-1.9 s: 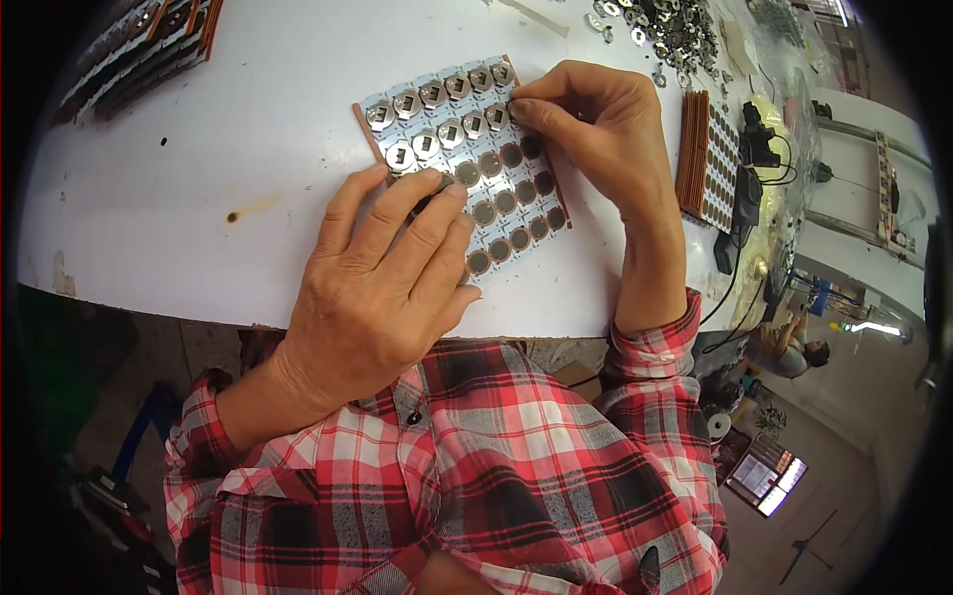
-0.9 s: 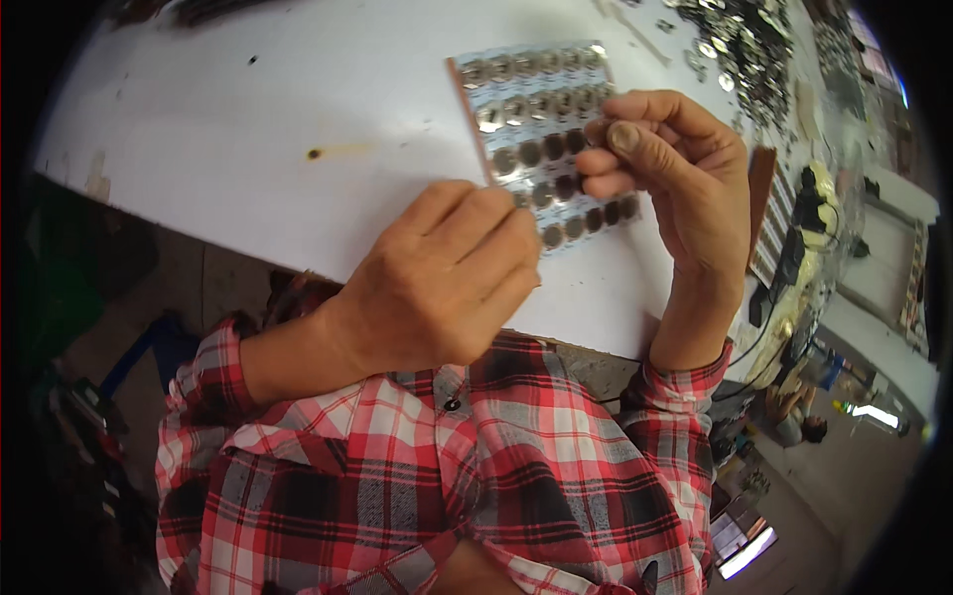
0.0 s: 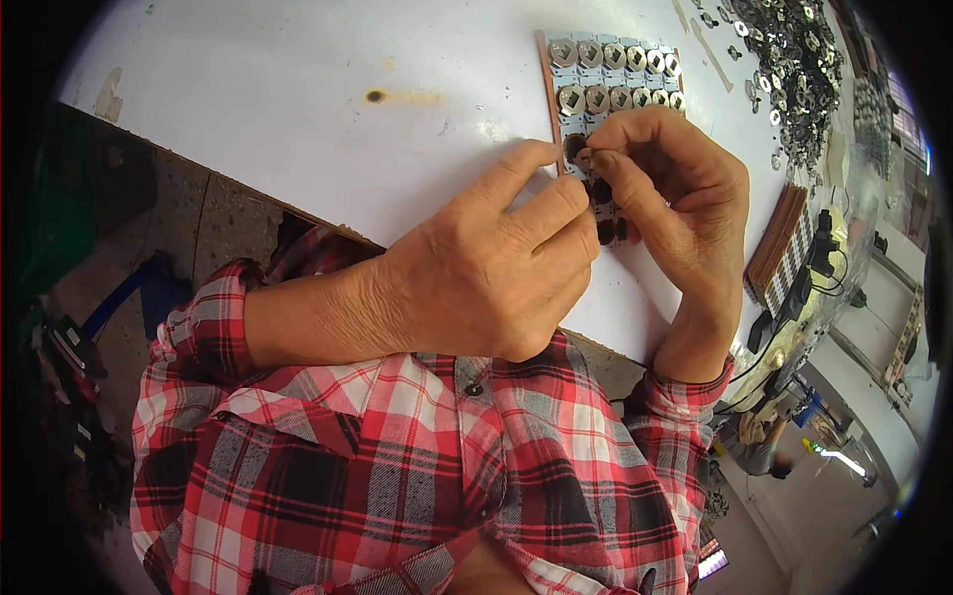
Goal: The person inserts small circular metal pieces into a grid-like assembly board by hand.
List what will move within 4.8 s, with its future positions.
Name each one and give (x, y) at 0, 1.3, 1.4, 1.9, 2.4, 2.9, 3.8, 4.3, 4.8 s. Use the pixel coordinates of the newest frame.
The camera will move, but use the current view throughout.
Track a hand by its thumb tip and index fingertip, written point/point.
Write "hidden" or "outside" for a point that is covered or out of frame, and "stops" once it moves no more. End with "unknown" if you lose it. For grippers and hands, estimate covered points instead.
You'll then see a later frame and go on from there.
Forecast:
light blue grid circuit board: (619, 143) (601, 143) (614, 144) (618, 146) (617, 144) (607, 128) (585, 127) (585, 133) (622, 159)
round metal battery clip: (585, 156) (562, 162) (571, 158) (574, 153) (575, 147) hidden hidden (539, 157) (539, 157)
bunch of metal clips: hidden hidden hidden hidden hidden hidden (736, 77) (732, 126) (732, 126)
left hand: (544, 266)/(557, 242) (544, 274)/(549, 254) (546, 270)/(553, 250) (546, 269)/(551, 251) (541, 272)/(551, 250) (610, 193)/(658, 161) (739, 95)/(771, 66) (774, 92)/(768, 79) (607, 199)/(667, 143)
right hand: (606, 158)/(597, 140) (577, 173)/(572, 158) (587, 169)/(580, 152) (585, 161)/(590, 150) (587, 147)/(590, 137) (556, 161)/(567, 141) (528, 146)/(546, 125) (536, 146)/(545, 127) (722, 122)/(731, 114)

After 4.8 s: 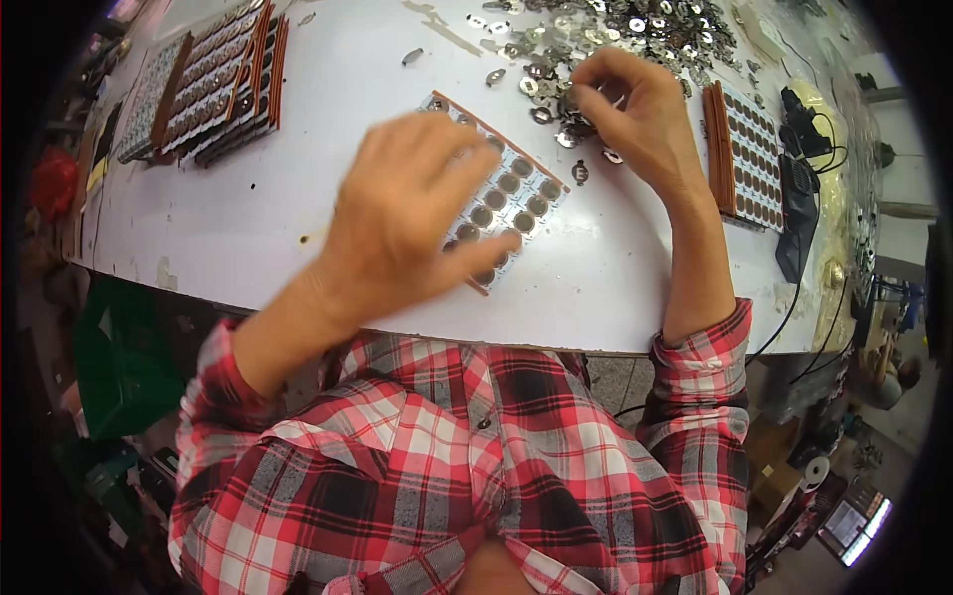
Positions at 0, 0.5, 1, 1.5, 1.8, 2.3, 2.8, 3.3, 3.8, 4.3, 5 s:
light blue grid circuit board: (469, 190) (442, 194) (447, 197) (458, 207) (460, 206) (462, 205) (461, 204) (457, 202) (458, 197) stops
round metal battery clip: (407, 226) (407, 226) (407, 226) (407, 226) (407, 226) (407, 226) (415, 229) (419, 226) (423, 220) stops
round metal battery clip: hidden (529, 106) (494, 134) (437, 198) (433, 220) (436, 218) (431, 215) (425, 211) stops
round metal battery clip: hidden hidden hidden hidden hidden hidden hidden hidden (535, 98) (521, 96) (509, 110)
left hand: (488, 224)/(487, 155) (453, 298)/(441, 242) (464, 304)/(454, 259) (472, 319)/(449, 270) (464, 318)/(437, 270) (463, 319)/(441, 278) (466, 313)/(439, 280) (462, 312)/(436, 281) (456, 307)/(429, 251) (460, 300)/(431, 254) (457, 298)/(430, 253)
right hand: (578, 92)/(585, 78) (556, 105)/(554, 94) (513, 119)/(493, 102) (458, 189)/(453, 174) (459, 214)/(454, 203) (469, 218)/(452, 206) (452, 225)/(432, 205) (442, 224)/(427, 207) (540, 100)/(535, 87) (535, 100)/(523, 86) (516, 115)/(510, 101)

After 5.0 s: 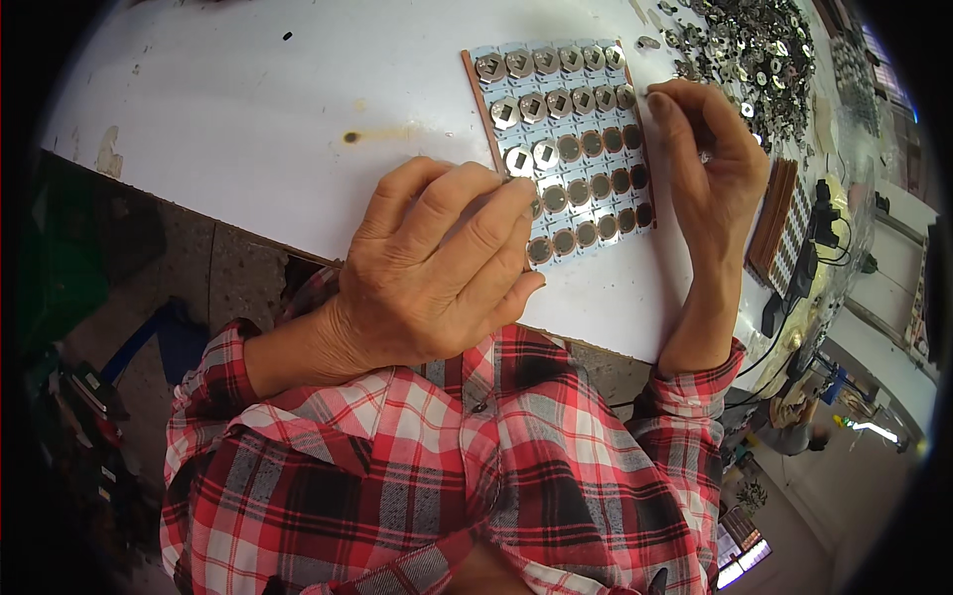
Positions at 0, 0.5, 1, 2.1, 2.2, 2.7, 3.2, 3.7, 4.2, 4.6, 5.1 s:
round metal battery clip: (648, 94) (613, 128) (586, 152) (574, 151) (572, 152) (577, 152) (571, 152) hidden hidden hidden hidden
right hand: (654, 104)/(652, 85) (633, 125)/(614, 119) (601, 147)/(589, 132) (581, 148)/(578, 130) (583, 157)/(580, 132) (584, 163)/(594, 117) (579, 167)/(583, 126) (533, 175)/(530, 136) (531, 169)/(530, 135) (524, 174)/(533, 133) (527, 178)/(538, 153)

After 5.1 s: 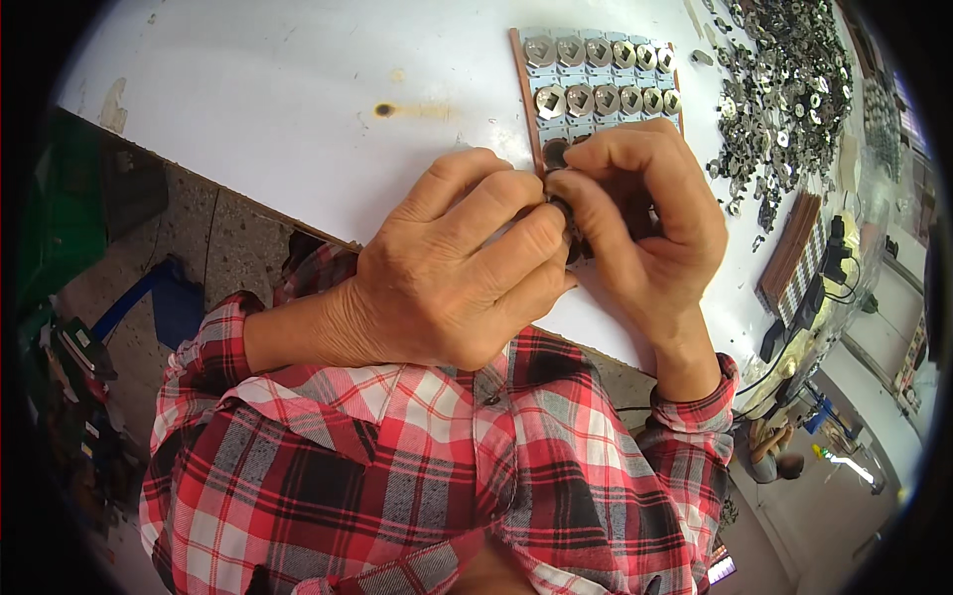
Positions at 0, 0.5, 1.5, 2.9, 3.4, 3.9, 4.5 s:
light blue grid circuit board: (605, 146) (609, 143) (609, 143) (611, 163) stops
round metal battery clip: (572, 158) (640, 157) (622, 195) (596, 169) (566, 181) (561, 180) (557, 181)
left hand: (536, 271)/(545, 242) (536, 182)/(601, 114) (592, 218)/(591, 208) (539, 278)/(554, 262) (535, 285)/(548, 266) (529, 288)/(542, 271) (527, 289)/(543, 270)
right hand: (565, 176)/(582, 152) (662, 173)/(647, 168) (653, 179)/(629, 179) (613, 174)/(615, 140) (586, 187)/(585, 161) (578, 183)/(582, 166) (574, 186)/(577, 167)

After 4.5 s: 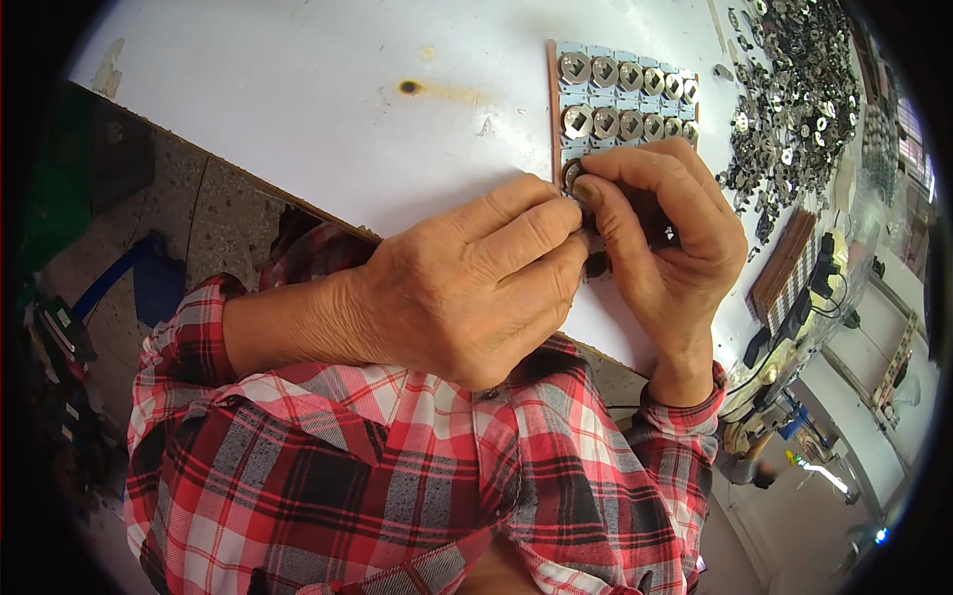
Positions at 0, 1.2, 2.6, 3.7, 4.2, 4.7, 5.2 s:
light blue grid circuit board: (624, 167) (609, 142) (614, 147) (612, 146) (588, 132) stops
round metal battery clip: (573, 177) (545, 159) stops
round metal battery clip: hidden (715, 178) (651, 160) (643, 153) (631, 171) stops
round metal battery clip: hidden hidden hidden hidden (715, 222) (727, 182) (723, 174)
left hand: (532, 284)/(551, 266) (526, 257)/(548, 188) (534, 261)/(564, 192) (539, 262)/(577, 220) (530, 246)/(568, 209) (537, 248)/(570, 212) (536, 252)/(566, 214)
right hand: (590, 183)/(597, 165) (726, 189)/(725, 170) (660, 164)/(656, 142) (647, 159)/(646, 133) (708, 236)/(714, 214) (728, 185)/(727, 173) (717, 174)/(716, 141)

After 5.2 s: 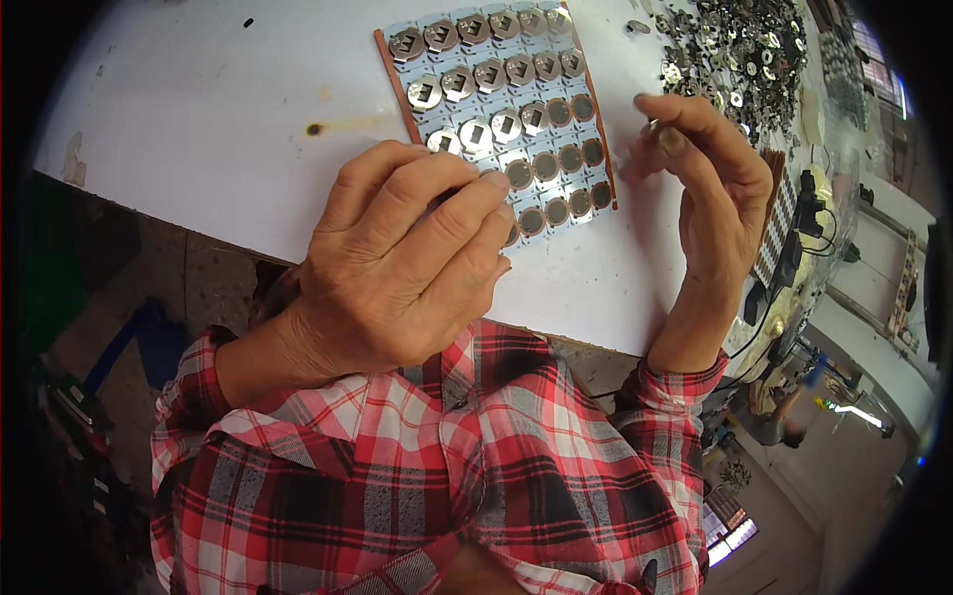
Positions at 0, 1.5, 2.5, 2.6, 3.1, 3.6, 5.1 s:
light blue grid circuit board: (500, 128) (525, 151) (527, 155) (528, 153) (480, 130) (481, 131) (503, 154)
round metal battery clip: (654, 129) (582, 147) (585, 151) (586, 150) (541, 115) stops
round metal battery clip: hidden hidden hidden hidden (680, 163) (663, 150) (598, 145)
left hand: (482, 254)/(498, 210) (482, 271)/(502, 234) (497, 277)/(530, 226) (497, 279)/(533, 226) (478, 255)/(493, 203) (480, 259)/(495, 203) (495, 276)/(509, 222)
right hand: (654, 132)/(646, 99) (590, 152)/(591, 134) (601, 158)/(604, 110) (600, 159)/(598, 116) (690, 130)/(694, 113) (676, 150)/(668, 137) (607, 146)/(600, 138)

